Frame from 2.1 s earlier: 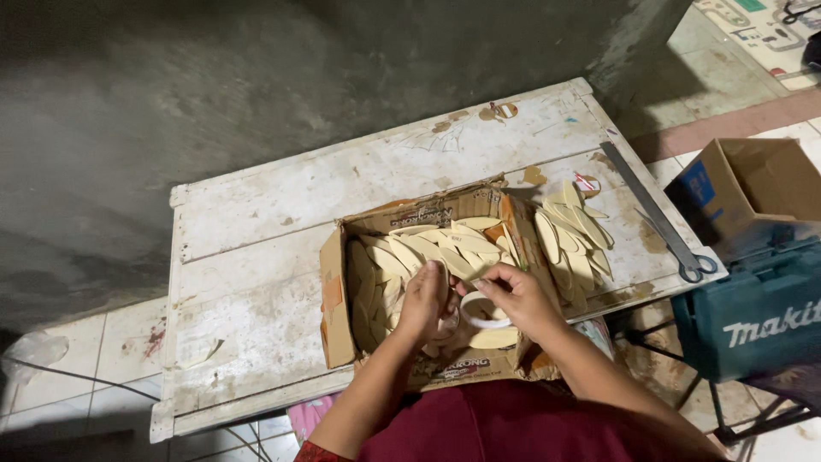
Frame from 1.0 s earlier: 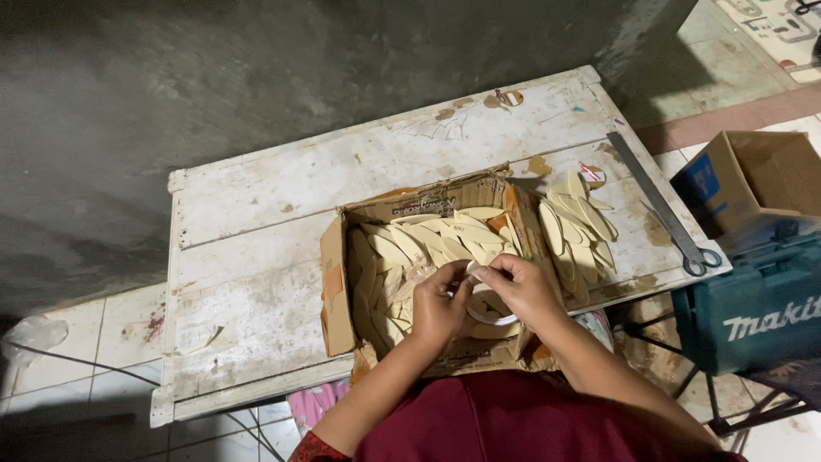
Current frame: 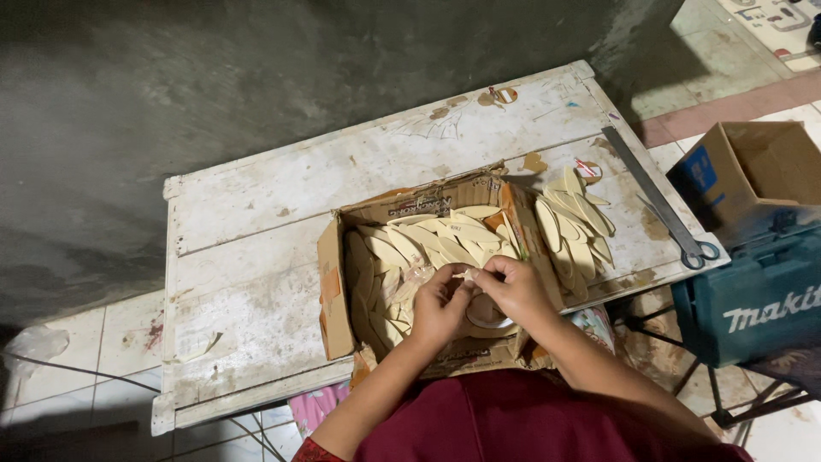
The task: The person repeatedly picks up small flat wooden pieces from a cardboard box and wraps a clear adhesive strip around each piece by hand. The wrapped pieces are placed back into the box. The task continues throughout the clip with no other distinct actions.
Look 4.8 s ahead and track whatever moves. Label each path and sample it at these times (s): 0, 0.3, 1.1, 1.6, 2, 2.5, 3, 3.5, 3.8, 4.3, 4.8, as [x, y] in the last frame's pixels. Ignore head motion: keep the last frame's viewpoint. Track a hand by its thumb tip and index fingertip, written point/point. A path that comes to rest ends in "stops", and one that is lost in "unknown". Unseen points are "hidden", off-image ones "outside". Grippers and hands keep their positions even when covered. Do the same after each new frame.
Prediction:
left hand: [470, 282]/[476, 270] [467, 277]/[473, 274] [453, 271]/[456, 266] [459, 292]/[469, 274] [453, 280]/[457, 267] [466, 281]/[467, 269] [460, 283]/[462, 269] [460, 283]/[465, 271] [461, 276]/[465, 267] [452, 271]/[457, 263] [443, 270]/[447, 264]
right hand: [475, 277]/[480, 287] [475, 281]/[478, 290] [476, 290]/[468, 290] [473, 297]/[475, 301] [477, 295]/[477, 294] [462, 284]/[469, 290] [466, 282]/[472, 288] [464, 278]/[471, 285] [464, 278]/[472, 285] [470, 286]/[470, 270] [480, 291]/[470, 289]

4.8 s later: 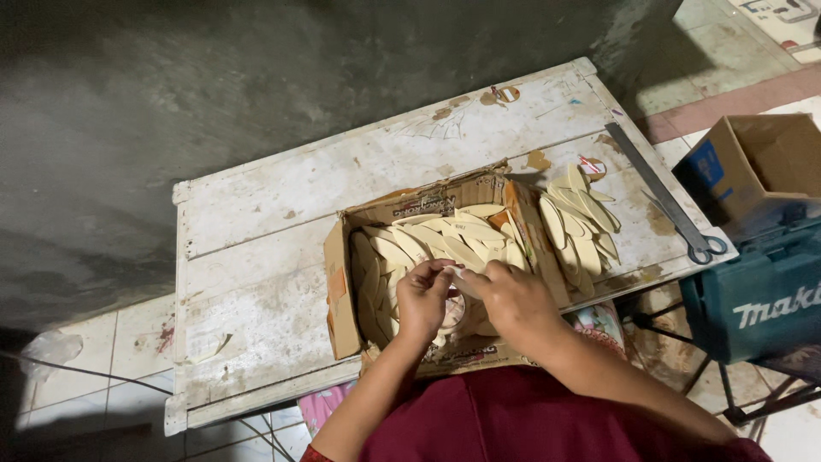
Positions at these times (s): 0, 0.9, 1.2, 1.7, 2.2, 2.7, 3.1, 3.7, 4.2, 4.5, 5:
left hand: [449, 269]/[452, 263] [452, 273]/[453, 268] [450, 274]/[451, 269] [442, 269]/[442, 262] [448, 268]/[450, 261] [457, 275]/[455, 260] [451, 271]/[449, 259] [459, 277]/[457, 264] [451, 273]/[455, 258] [455, 274]/[461, 268] [465, 283]/[467, 283]
right hand: [486, 288]/[476, 287] [490, 292]/[470, 284] [487, 290]/[468, 284] [471, 288]/[461, 277] [462, 287]/[457, 275] [483, 286]/[482, 273] [477, 288]/[470, 283] [483, 291]/[478, 298] [493, 286]/[477, 271] [483, 293]/[475, 275] [479, 287]/[484, 275]

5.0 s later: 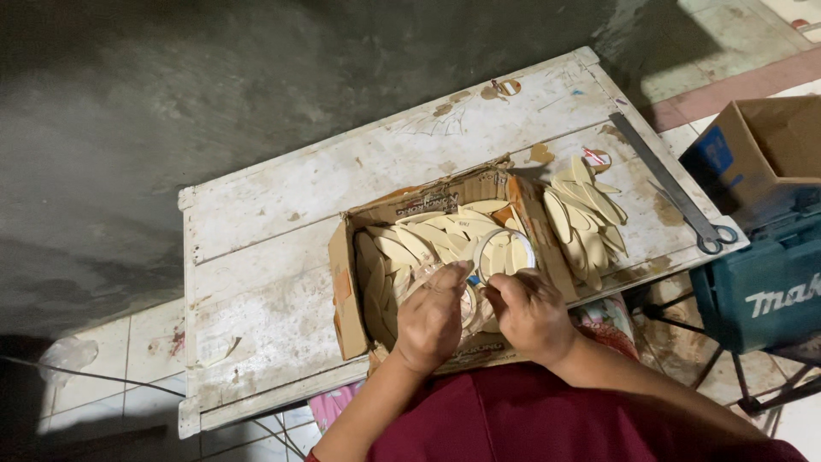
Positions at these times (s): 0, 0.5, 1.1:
roll of clear tape with white core: [505, 258] [495, 237] [451, 303]
small flat pale wooden piece: [467, 268] [472, 260] [453, 240]
left hand: [466, 284]/[468, 285] [467, 278]/[478, 266] [455, 259]/[441, 248]
right hand: [482, 286]/[487, 275] [491, 269]/[482, 268] [468, 250]/[466, 249]

